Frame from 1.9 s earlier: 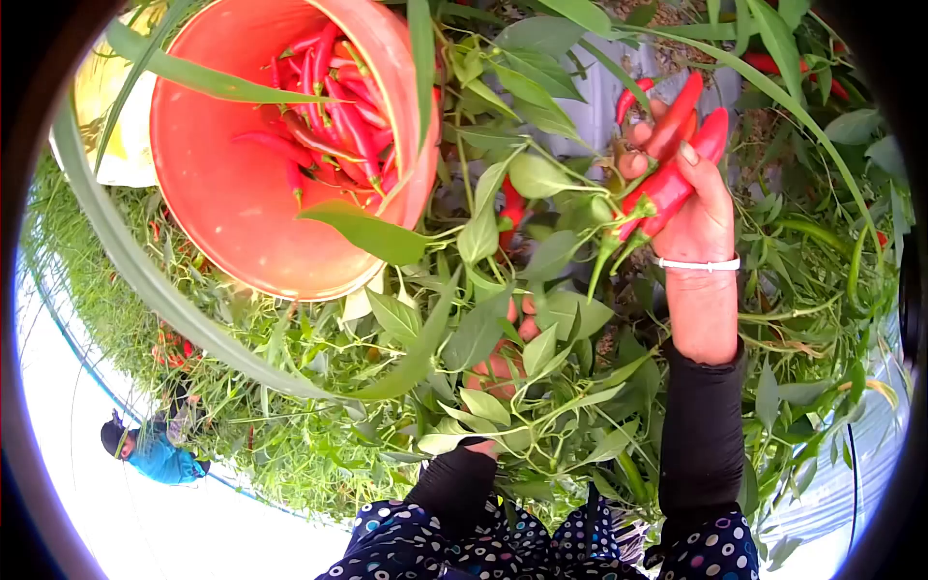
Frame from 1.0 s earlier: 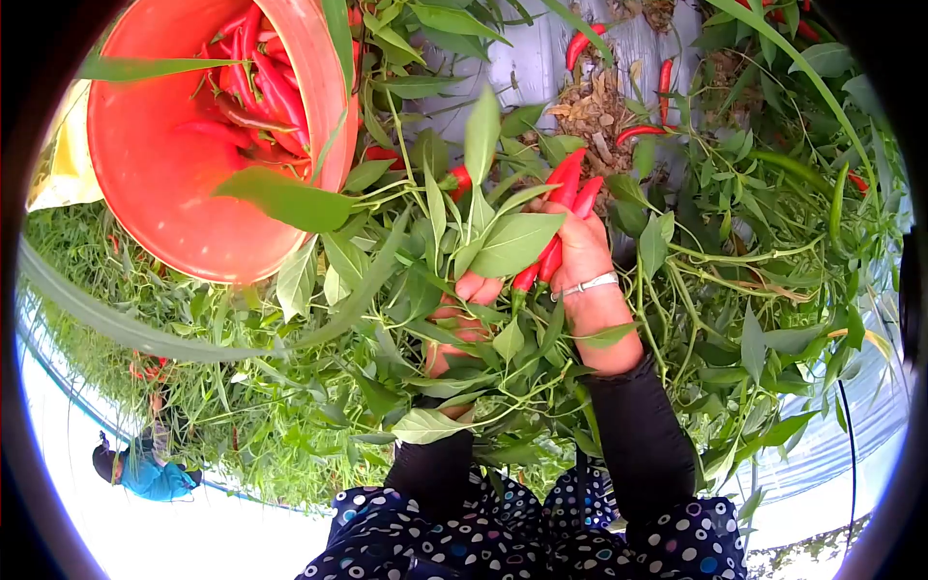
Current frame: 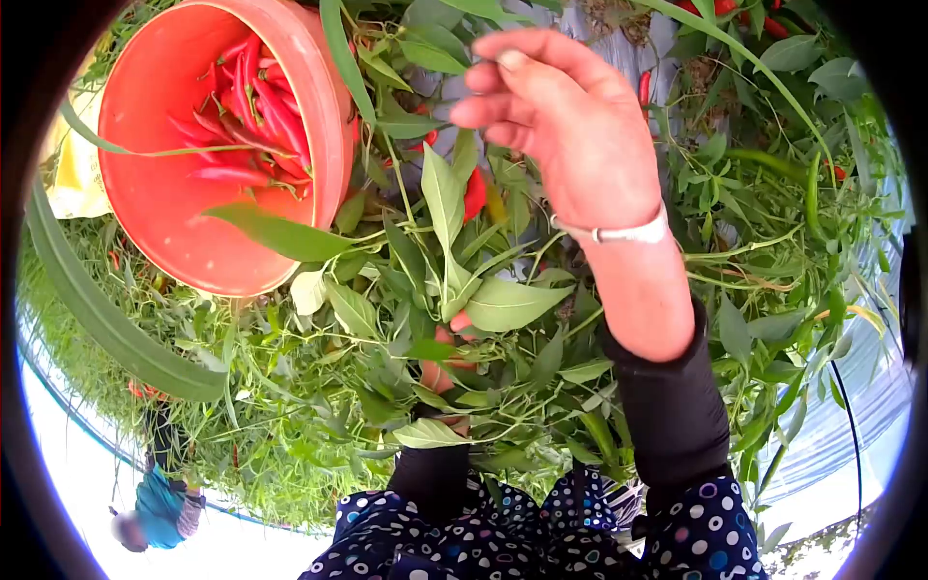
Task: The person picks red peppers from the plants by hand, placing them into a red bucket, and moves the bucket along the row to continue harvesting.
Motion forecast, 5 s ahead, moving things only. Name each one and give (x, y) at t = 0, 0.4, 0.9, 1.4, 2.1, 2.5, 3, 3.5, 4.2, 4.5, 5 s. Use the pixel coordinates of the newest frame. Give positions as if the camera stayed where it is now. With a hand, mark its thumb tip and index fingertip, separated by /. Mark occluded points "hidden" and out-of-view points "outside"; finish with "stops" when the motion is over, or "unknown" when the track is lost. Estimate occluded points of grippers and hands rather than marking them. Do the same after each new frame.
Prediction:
bunch of red peppers: (474, 194) (474, 194) (523, 169) (547, 157) (454, 255) (509, 179) (464, 202) (512, 104) (459, 167) (460, 159) (618, 56)
left hand: (435, 320)/(451, 331) (442, 323)/(453, 331) (442, 331)/(448, 334) (440, 324)/(438, 333) (411, 331)/(432, 335) (428, 328)/(426, 335) (417, 292)/(448, 267) (403, 293)/(433, 284) (408, 298)/(434, 299) (412, 294)/(437, 302) (422, 291)/(442, 311)
right hand: (512, 58)/(480, 53) (502, 153)/(496, 170) (458, 229)/(444, 214) (556, 102)/(554, 110) (442, 289)/(405, 283) (445, 224)/(434, 213) (472, 210)/(462, 202) (497, 97)/(491, 94) (451, 137)/(440, 123) (465, 124)/(459, 113) (607, 51)/(582, 16)

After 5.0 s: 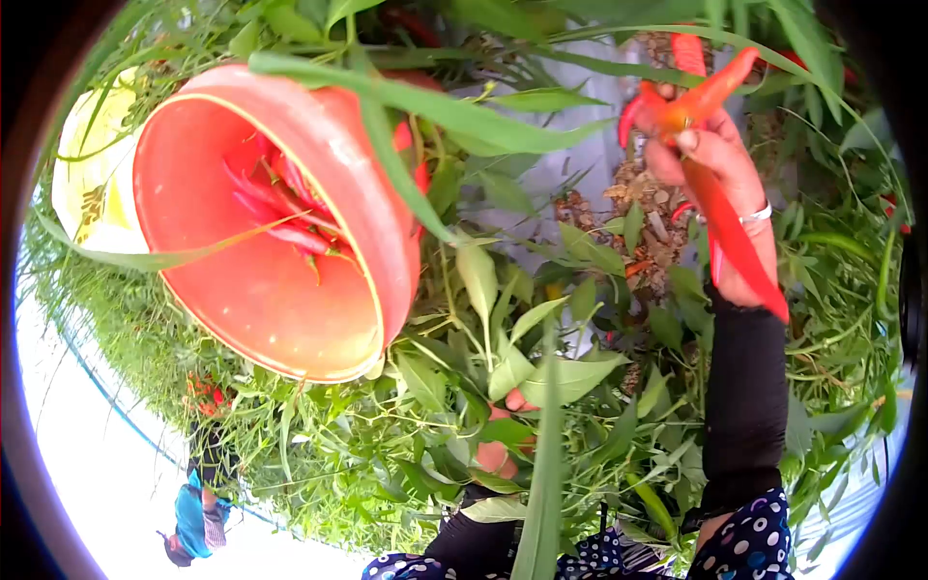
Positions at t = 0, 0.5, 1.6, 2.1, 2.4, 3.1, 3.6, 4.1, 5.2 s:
bunch of red peppers: (682, 210) (682, 210) (664, 94) (643, 112) (691, 114) hidden outside (780, 514) hidden
left hand: (484, 381)/(503, 404) (489, 395)/(513, 382) (481, 378)/(498, 357) (485, 382)/(505, 357) (511, 370)/(527, 384) (570, 410)/(558, 374) (636, 527)/(638, 495) outside/(515, 568) unknown
right hand: (687, 142)/(656, 88) (332, 347)/(309, 298) (651, 117)/(665, 114) (622, 114)/(625, 126) (674, 119)/(661, 107) unknown

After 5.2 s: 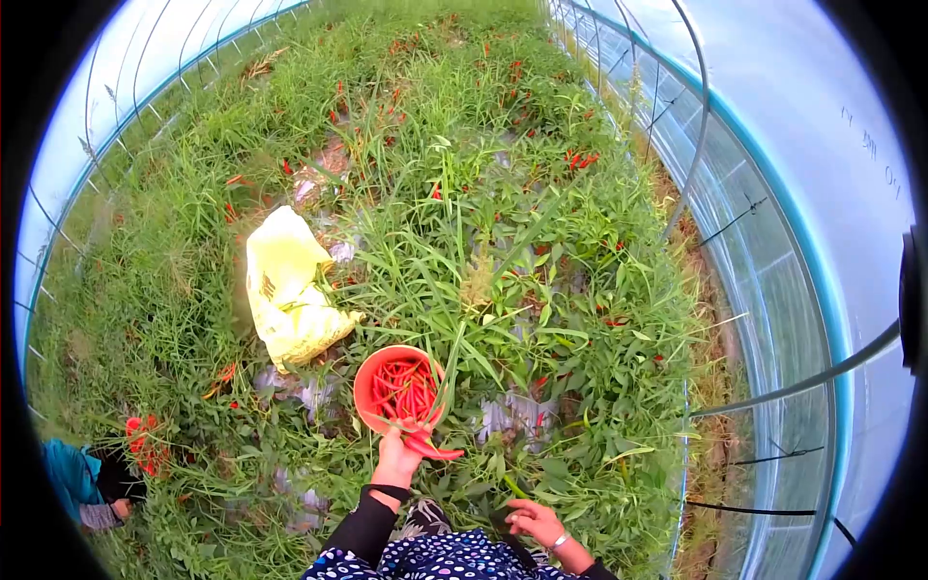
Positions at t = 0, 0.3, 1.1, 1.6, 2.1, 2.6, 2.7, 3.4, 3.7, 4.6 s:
left hand: (393, 418)/(405, 417) (373, 423)/(383, 422) (423, 579)/(422, 576) outside outside outside outside (486, 453)/(484, 453) (539, 399)/(537, 400) (602, 423)/(596, 422)
right hand: (514, 518)/(508, 504) (636, 511)/(639, 499) (857, 359)/(878, 351) (865, 307)/(872, 312) (867, 325)/(874, 322) (865, 323)/(887, 318) (864, 328)/(888, 323) (870, 340)/(877, 336) (864, 353)/(868, 347) (594, 448)/(598, 441)

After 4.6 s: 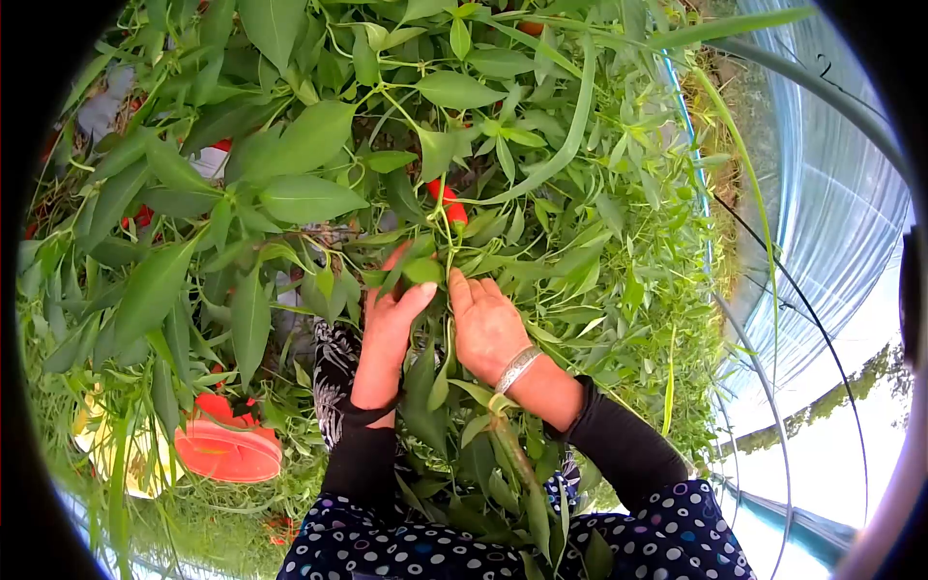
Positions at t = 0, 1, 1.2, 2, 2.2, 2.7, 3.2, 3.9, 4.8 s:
bunch of red peppers: (448, 203) (559, 250) (567, 307) hidden hidden hidden hidden (572, 296) (513, 376)
left hand: (424, 280)/(415, 240) (449, 291)/(452, 283) (443, 289)/(448, 278) (427, 301)/(435, 284) (435, 303)/(440, 293) (449, 302)/(459, 287) (446, 297)/(466, 295) (472, 291)/(465, 274) (449, 291)/(449, 285)
right hand: (463, 314)/(461, 270) (486, 287)/(481, 266) (499, 330)/(490, 314) (418, 221)/(399, 188) (420, 221)/(401, 186) (424, 234)/(399, 215) (508, 234)/(509, 221) (502, 321)/(495, 302) (463, 447)/(457, 437)

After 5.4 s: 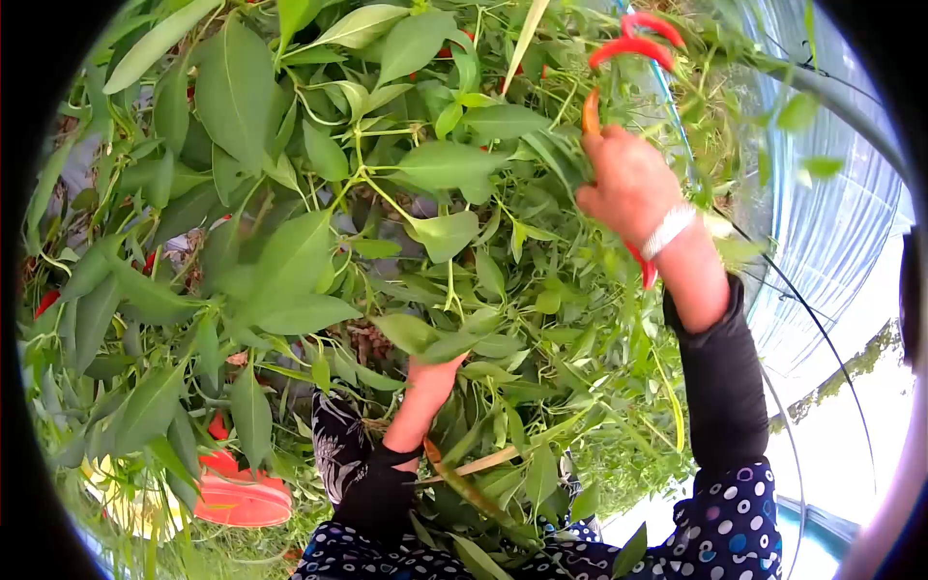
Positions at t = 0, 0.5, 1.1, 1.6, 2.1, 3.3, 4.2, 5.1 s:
bunch of red peppers: (642, 261) (550, 379) hidden hidden (638, 487) (548, 426) (504, 421) (428, 569)
left hand: (461, 353)/(455, 343) (468, 345)/(454, 310) (499, 335)/(502, 326) (490, 334)/(495, 321) (498, 341)/(489, 311) (473, 348)/(474, 298) (461, 344)/(444, 320) (420, 356)/(433, 329)
right hand: (598, 181)/(593, 147) (541, 371)/(554, 313) (495, 422)/(490, 385) (490, 423)/(478, 377) (662, 461)/(662, 443) (520, 394)/(526, 354) (471, 383)/(473, 356) (422, 577)/(414, 526)

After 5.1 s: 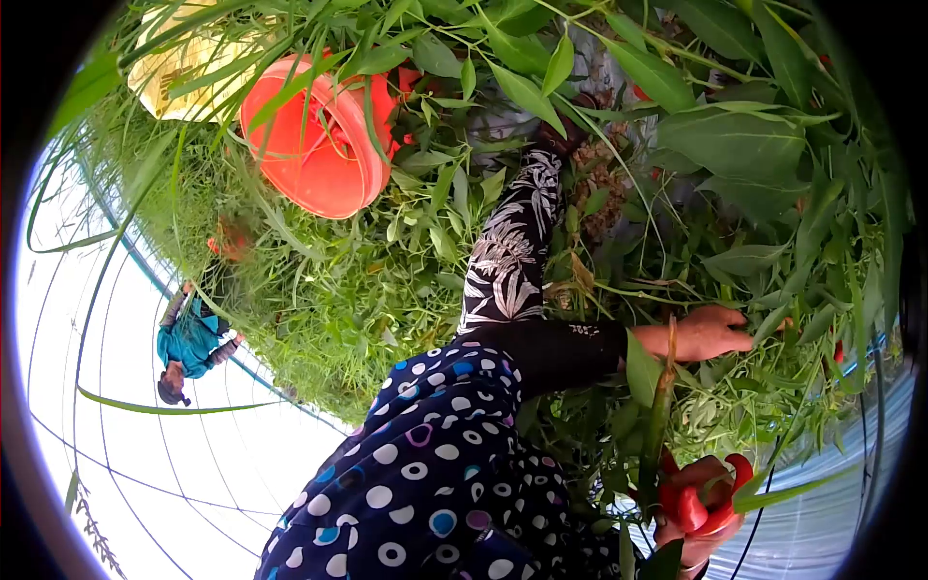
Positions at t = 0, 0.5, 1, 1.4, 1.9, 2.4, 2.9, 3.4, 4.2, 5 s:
bunch of red peppers: (702, 500) (253, 177) hidden hidden hidden hidden hidden hidden hidden hidden
bunch of red peppers: (782, 338) (782, 338) (782, 338) (782, 338) (782, 338) (782, 338) (782, 338) (759, 339) (713, 518) (846, 230)
left hand: (749, 350)/(741, 334) (734, 309)/(728, 318) (753, 305)/(745, 325) (730, 363)/(712, 353) (726, 365)/(715, 355) (745, 370)/(737, 356) (725, 351)/(717, 348) (723, 347)/(710, 343) stops
right hand: (664, 502)/(708, 458) (275, 230)/(277, 185) (881, 328)/(884, 301) (880, 350)/(882, 347) (889, 335)/(893, 339) (724, 407)/(749, 382) (714, 429)/(747, 398) (792, 379)/(826, 372) (776, 522)/(773, 514) (875, 255)/(878, 243)

